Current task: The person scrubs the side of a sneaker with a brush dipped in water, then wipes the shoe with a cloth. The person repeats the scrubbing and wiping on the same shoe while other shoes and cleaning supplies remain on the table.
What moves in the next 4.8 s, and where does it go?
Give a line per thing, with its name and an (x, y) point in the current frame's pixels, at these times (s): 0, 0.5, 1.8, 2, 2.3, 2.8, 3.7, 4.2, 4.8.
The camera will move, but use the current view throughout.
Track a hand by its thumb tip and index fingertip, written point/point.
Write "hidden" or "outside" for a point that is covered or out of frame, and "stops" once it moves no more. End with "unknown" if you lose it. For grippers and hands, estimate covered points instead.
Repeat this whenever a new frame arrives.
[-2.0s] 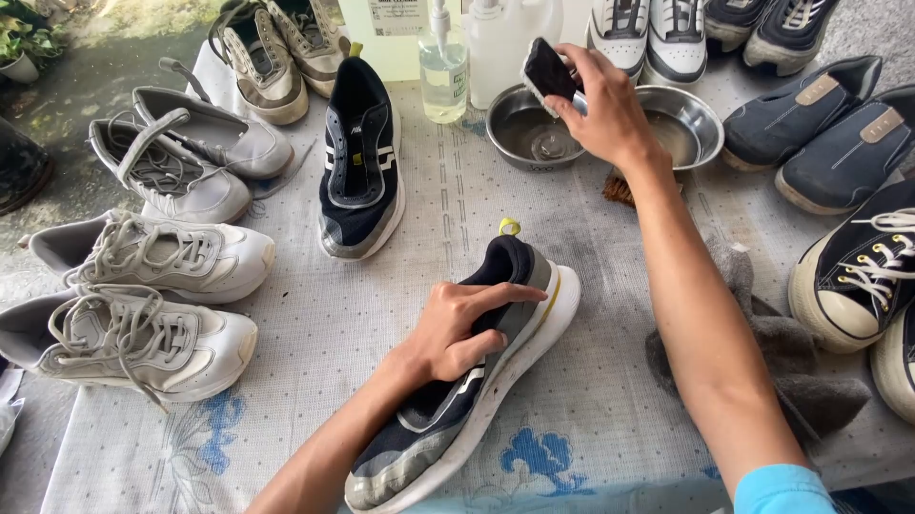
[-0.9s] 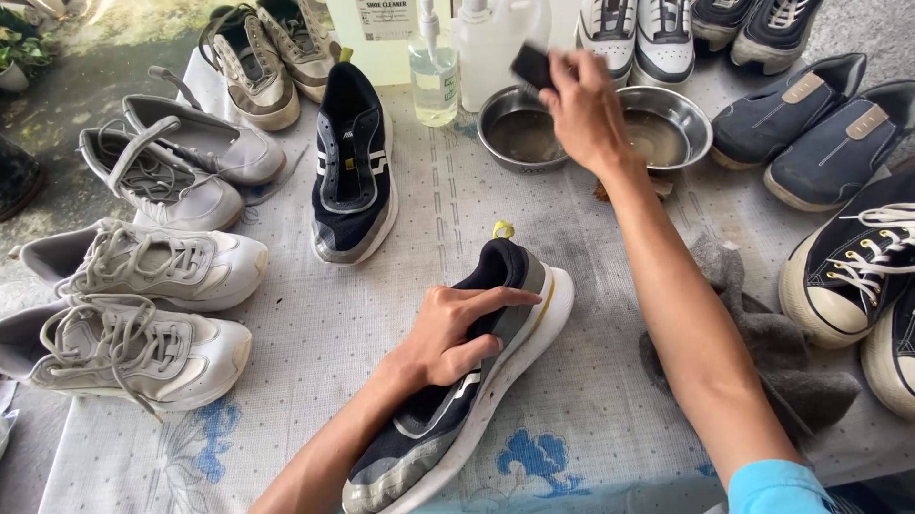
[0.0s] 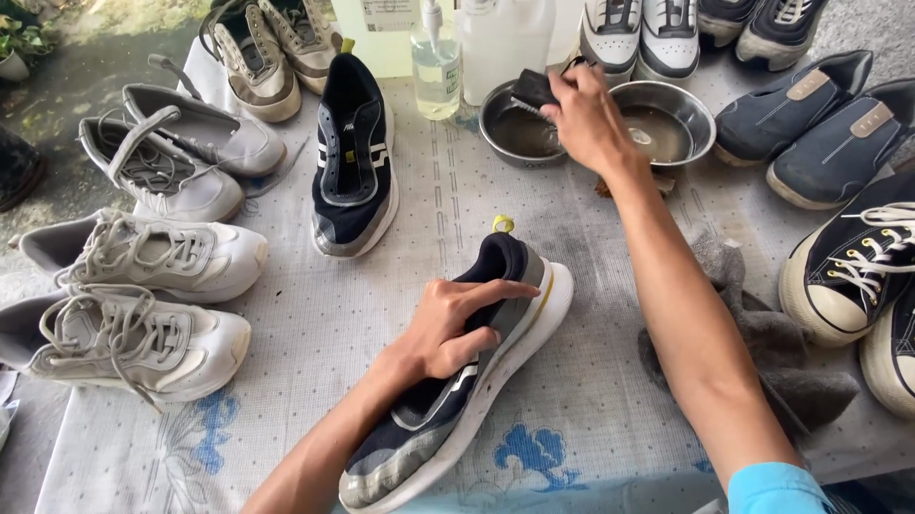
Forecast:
dark rectangular scrub brush: (538, 93) (541, 77) (533, 87) (553, 48) (549, 49) (567, 29) (558, 38) (553, 66) (645, 122)
right hand: (548, 110)/(548, 71) (553, 95)/(553, 61) (541, 105)/(546, 70) (562, 70)/(565, 40) (554, 76)/(566, 32) (571, 45)/outside (565, 60)/(574, 18) (560, 87)/(565, 54) (648, 134)/(662, 107)

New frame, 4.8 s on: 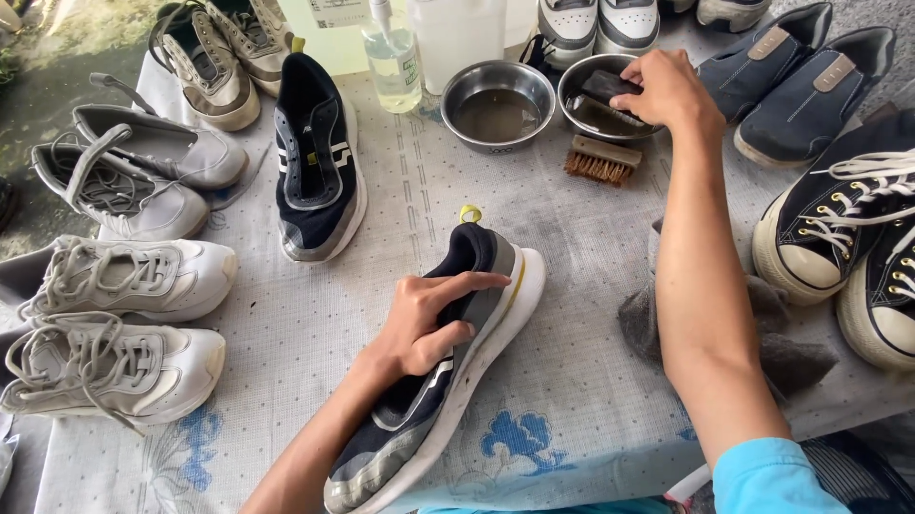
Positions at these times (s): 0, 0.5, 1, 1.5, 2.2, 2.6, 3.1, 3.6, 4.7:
dark rectangular scrub brush: (609, 93) (609, 93) (625, 45) (624, 33) stops
right hand: (613, 104)/(625, 75) (610, 108)/(622, 81) (619, 70)/(638, 31) (618, 62)/(636, 18) (615, 55)/(635, 8) stops

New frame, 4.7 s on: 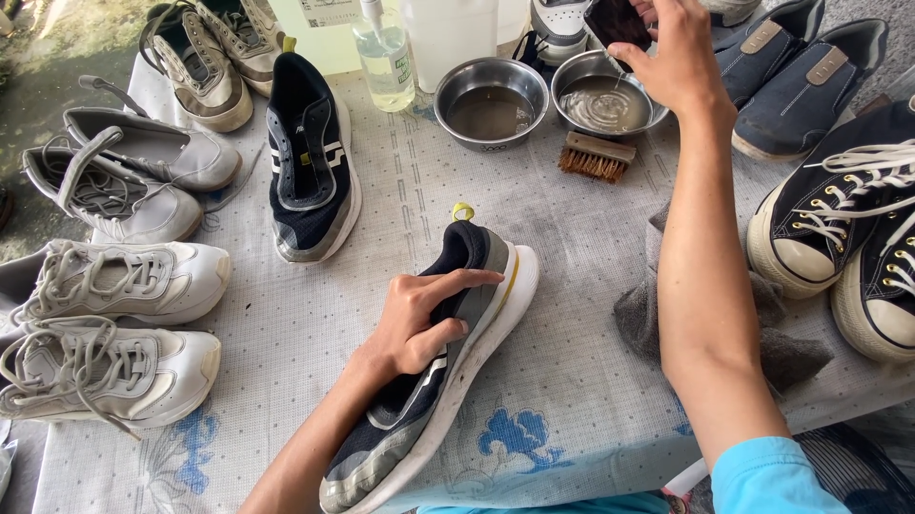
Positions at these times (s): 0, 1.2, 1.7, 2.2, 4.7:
navy and grey sneaker with white sole: (429, 368) (428, 370) (430, 370) (432, 358) (429, 345)
dark rectangular scrub brush: (616, 23) (619, 18) (614, 45) (611, 70) hidden
left hand: (460, 326)/(496, 284) (457, 330)/(495, 285) (462, 329)/(494, 282) (457, 322)/(495, 278) (442, 315)/(460, 244)
right hand: (608, 49)/(631, 8) (623, 45)/outside (637, 23)/outside (625, 82)/(619, 51) (609, 42)/(623, 28)

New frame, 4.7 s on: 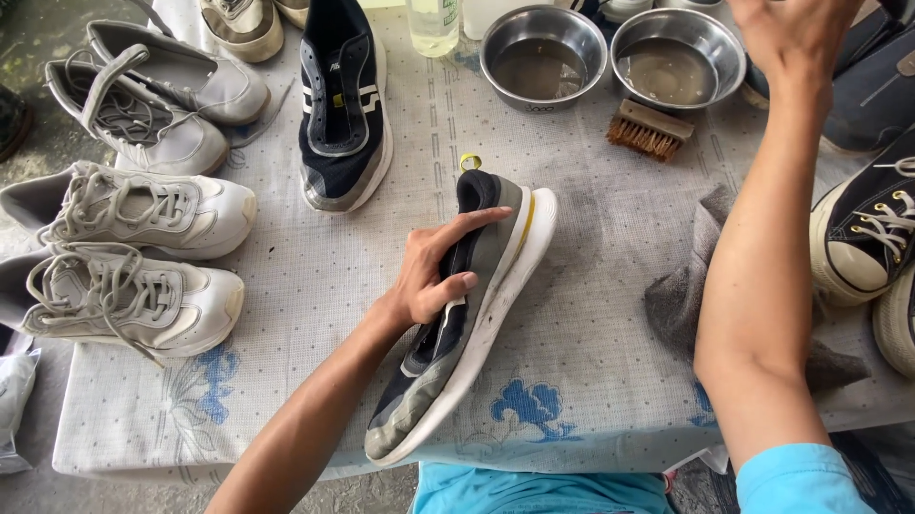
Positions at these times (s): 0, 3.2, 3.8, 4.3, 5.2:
dark rectangular scrub brush: hidden hidden hidden (639, 97) (548, 238)

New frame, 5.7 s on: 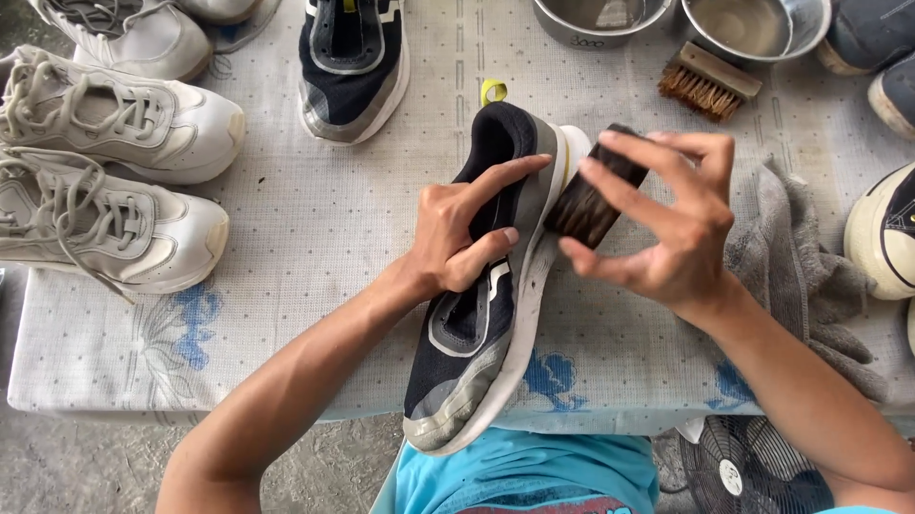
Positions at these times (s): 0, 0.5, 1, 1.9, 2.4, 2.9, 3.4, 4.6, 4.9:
dark rectangular scrub brush: (596, 188) (566, 235) (567, 236) (575, 223) (607, 179) (610, 175) (571, 230) (607, 169) (620, 148)
left hand: (512, 234)/(539, 162) (502, 232)/(534, 163) (500, 230)/(534, 161) (505, 233)/(539, 165) (502, 234)/(538, 162) (505, 237)/(543, 168) (500, 238)/(539, 171) (501, 241)/(530, 192) (512, 247)/(540, 197)
right hand: (563, 254)/(587, 167) (542, 309)/(549, 223) (551, 313)/(539, 223) (551, 301)/(551, 228) (565, 243)/(585, 172) (564, 241)/(590, 167) (561, 309)/(550, 237) (574, 229)/(581, 155) (587, 213)/(586, 140)

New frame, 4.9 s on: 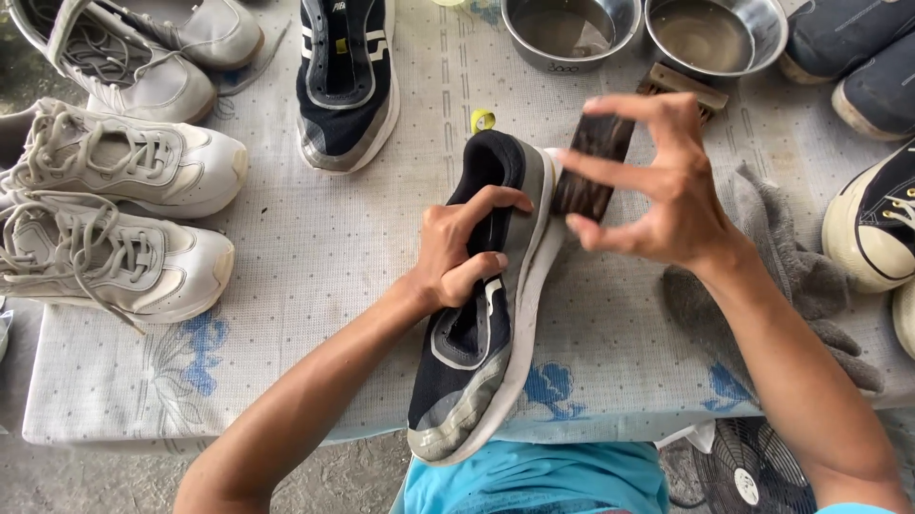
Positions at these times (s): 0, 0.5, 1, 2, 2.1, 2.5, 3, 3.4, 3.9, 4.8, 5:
dark rectangular scrub brush: (593, 164) (578, 191) (586, 177) (592, 179) (569, 214) (581, 203) (584, 194) (593, 169) (595, 165) (592, 122) (588, 139)
left hand: (499, 261)/(524, 213) (500, 266)/(519, 220) (493, 267)/(509, 224) stops
right hand: (567, 225)/(562, 159) (560, 261)/(546, 196) (563, 247)/(554, 180) (554, 242)/(558, 174) (542, 284)/(537, 214) (541, 261)/(548, 194) (546, 258)/(551, 186) (551, 217)/(561, 154) (560, 226)/(563, 154) (565, 181)/(563, 115) (569, 201)/(561, 139)

